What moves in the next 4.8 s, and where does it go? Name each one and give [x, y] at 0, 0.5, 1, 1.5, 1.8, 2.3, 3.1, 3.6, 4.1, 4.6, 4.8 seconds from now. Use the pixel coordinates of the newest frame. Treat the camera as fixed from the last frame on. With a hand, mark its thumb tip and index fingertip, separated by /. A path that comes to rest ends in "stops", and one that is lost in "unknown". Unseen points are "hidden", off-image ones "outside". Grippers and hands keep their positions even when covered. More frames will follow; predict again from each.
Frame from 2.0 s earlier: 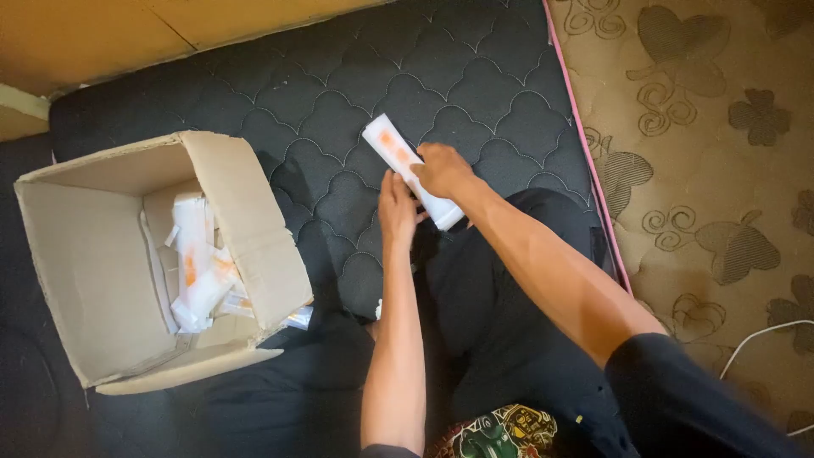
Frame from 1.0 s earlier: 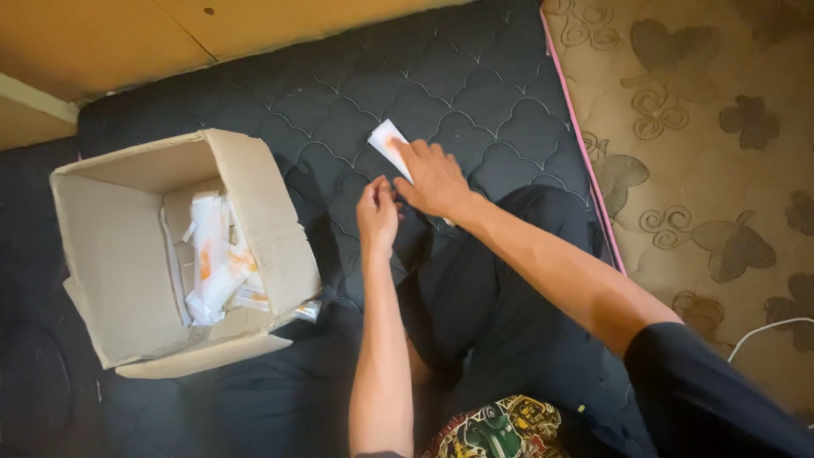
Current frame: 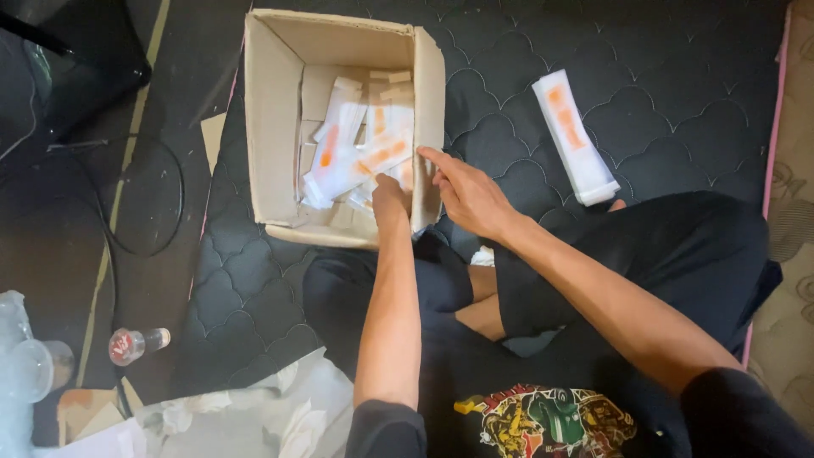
translucent plastic sleeve with orange print: [384, 155] [374, 151] [509, 158] [507, 142] [492, 161] [509, 160] [486, 160] [499, 157] [526, 176] [510, 176] [510, 172]
left hand: [415, 191]/[389, 184] [380, 180]/[382, 169] [484, 203]/[492, 178] [449, 171]/[457, 166] [454, 170]/[464, 162] [469, 180]/[478, 172] [404, 179]/[430, 179] [436, 184]/[433, 163] [526, 178]/[527, 203] [457, 201]/[464, 197] [448, 196]/[457, 191]
right hand: [446, 185]/[422, 153] [447, 186]/[424, 154] [546, 123]/[523, 120] [554, 125]/[547, 129] [501, 163]/[495, 160] [494, 168]/[496, 189] [559, 125]/[550, 128] [582, 116]/[566, 112] [560, 137]/[543, 140] [580, 123]/[567, 122] [584, 118]/[569, 116]

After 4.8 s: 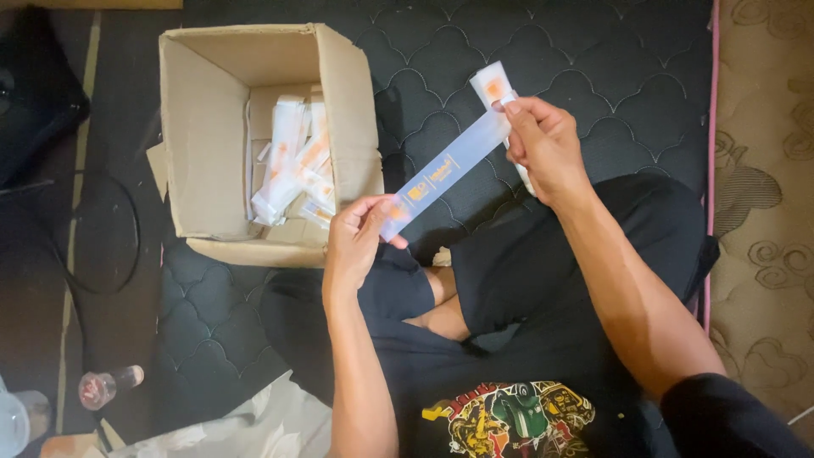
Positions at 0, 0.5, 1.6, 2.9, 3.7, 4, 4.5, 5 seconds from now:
translucent plastic sleeve with orange print: [445, 169] [455, 170] [452, 146] [453, 151] [452, 187] [449, 184] [438, 180] [470, 162]
left hand: [386, 202]/[396, 195] [432, 214]/[416, 178] [370, 193]/[381, 182] [374, 204]/[381, 191] [416, 154]/[425, 144] [437, 165]/[444, 161] [437, 160]/[438, 188] [436, 200]/[443, 210]
right hand: [511, 107]/[496, 107] [486, 129]/[495, 108] [515, 96]/[516, 95] [506, 101]/[498, 106] [446, 165]/[440, 165] [443, 156]/[441, 151] [448, 148]/[447, 149] [515, 87]/[509, 97]

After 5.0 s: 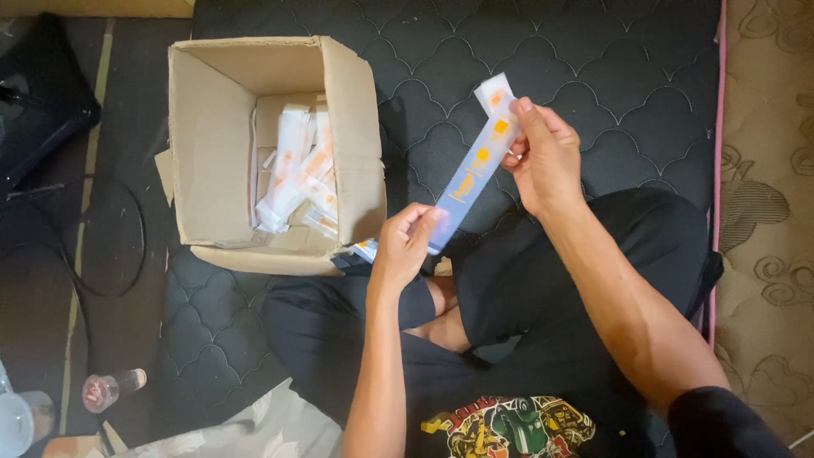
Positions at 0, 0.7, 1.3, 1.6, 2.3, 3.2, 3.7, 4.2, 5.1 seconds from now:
translucent plastic sleeve with orange print: [473, 174] [459, 167] [457, 190] [455, 194] [462, 196] [412, 168] [415, 178] [448, 191] [457, 168]
left hand: [438, 211]/[446, 221] [416, 211]/[431, 205] [435, 225]/[434, 213] [455, 187]/[455, 187] [464, 229]/[463, 226] [376, 137]/[381, 144] [361, 156]/[384, 155] [440, 179]/[446, 170] [396, 201]/[405, 201]
right hand: [519, 100]/[513, 110] [439, 166]/[430, 166] [473, 137]/[475, 131] [447, 162]/[448, 153] [461, 134]/[455, 144] [435, 185]/[431, 170] [469, 180]/[451, 178] [458, 173]/[440, 158] [509, 112]/[509, 121]

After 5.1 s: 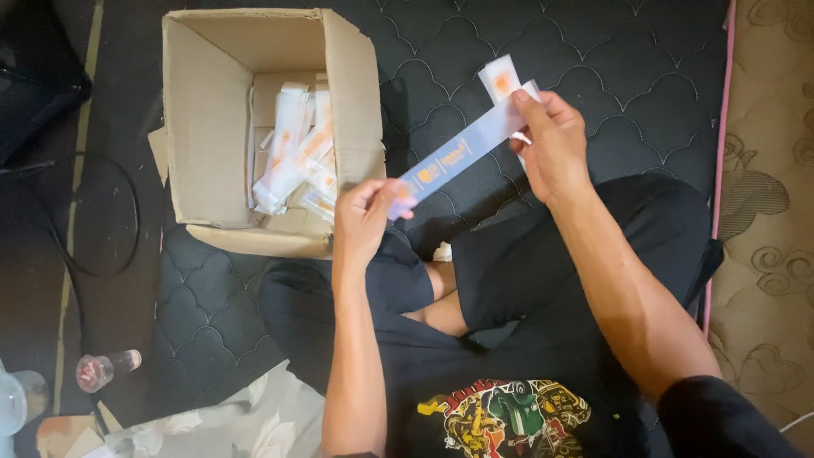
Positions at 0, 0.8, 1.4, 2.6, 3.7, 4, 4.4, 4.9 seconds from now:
translucent plastic sleeve with orange print: [460, 150] [469, 135] [450, 141] [445, 197] [451, 118] [471, 106] [516, 92] [533, 118]
left hand: [397, 183]/[406, 183] [383, 165]/[393, 165] [369, 178]/[377, 177] [442, 183]/[448, 182] [371, 134]/[370, 136] [433, 147]/[426, 148] [506, 178]/[497, 164] [498, 119]/[483, 113]
right hand: [514, 93]/[514, 102] [455, 161]/[458, 157] [508, 101]/[497, 110] [453, 162]/[452, 184] [526, 116]/[526, 100] [509, 106]/[515, 90] [512, 77]/[515, 56] [532, 106]/[533, 95]

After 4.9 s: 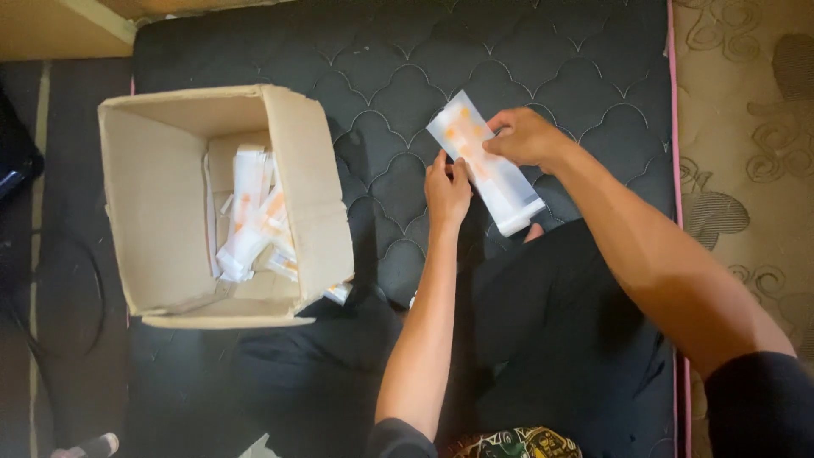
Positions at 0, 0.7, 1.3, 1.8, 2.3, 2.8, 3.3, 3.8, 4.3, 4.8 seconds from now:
translucent plastic sleeve with orange print: [490, 159] [485, 164] [488, 164] [485, 164] [483, 165] [475, 170] stops
translucent plastic sleeve with orange print: hidden hidden hidden hidden hidden hidden hidden [297, 218] [262, 233] [432, 187]
left hand: [457, 161]/[443, 153] [466, 159]/[445, 144] [469, 160]/[447, 142] [468, 161]/[448, 144] [467, 166]/[454, 148] [327, 180]/[323, 156] [324, 239]/[291, 245] [311, 237]/[296, 235] [260, 232]/[265, 233] [371, 246]/[375, 236]
right hand: [487, 148]/[488, 134] [497, 151]/[487, 138] [499, 160]/[483, 150] [498, 155]/[489, 154] [494, 151]/[486, 156] [375, 190]/[355, 174] [314, 280]/[314, 260] [310, 270]/[313, 249] [335, 248]/[315, 211] [435, 182]/[438, 180]

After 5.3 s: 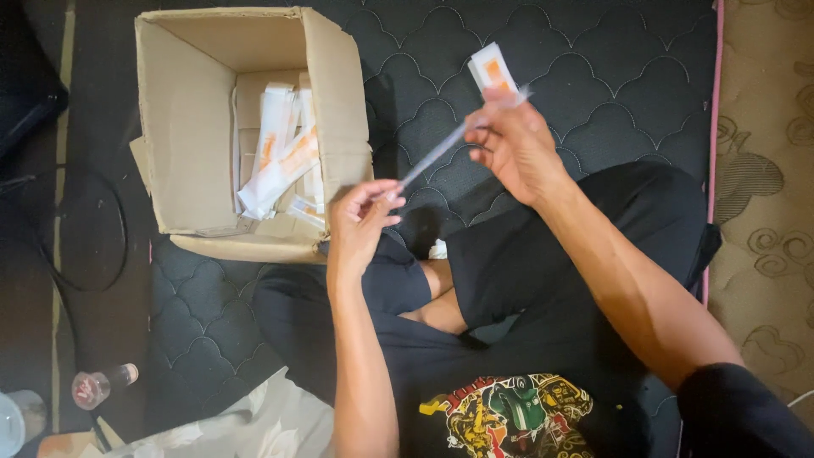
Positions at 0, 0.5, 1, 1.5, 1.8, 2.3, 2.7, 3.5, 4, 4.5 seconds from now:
translucent plastic sleeve with orange print: [452, 140] [468, 169] [463, 156] [459, 158] [445, 153] [439, 150] [474, 132] [433, 150] [450, 139] [442, 142]
left hand: [393, 194]/[395, 182] [416, 200]/[414, 179] [452, 165]/[457, 161] [423, 199]/[429, 201] [375, 190]/[382, 187] [359, 186]/[365, 176] [394, 175]/[396, 166] [356, 193]/[360, 182] [369, 198]/[378, 177] [388, 197]/[398, 173]
right hand: [479, 114]/[483, 99] [488, 119]/[478, 99] [456, 133]/[457, 135] [495, 99]/[489, 100] [506, 94]/[490, 102] [512, 90]/[493, 97] [423, 169]/[436, 198] [499, 92]/[480, 140] [520, 83]/[499, 110] [480, 119]/[488, 109]

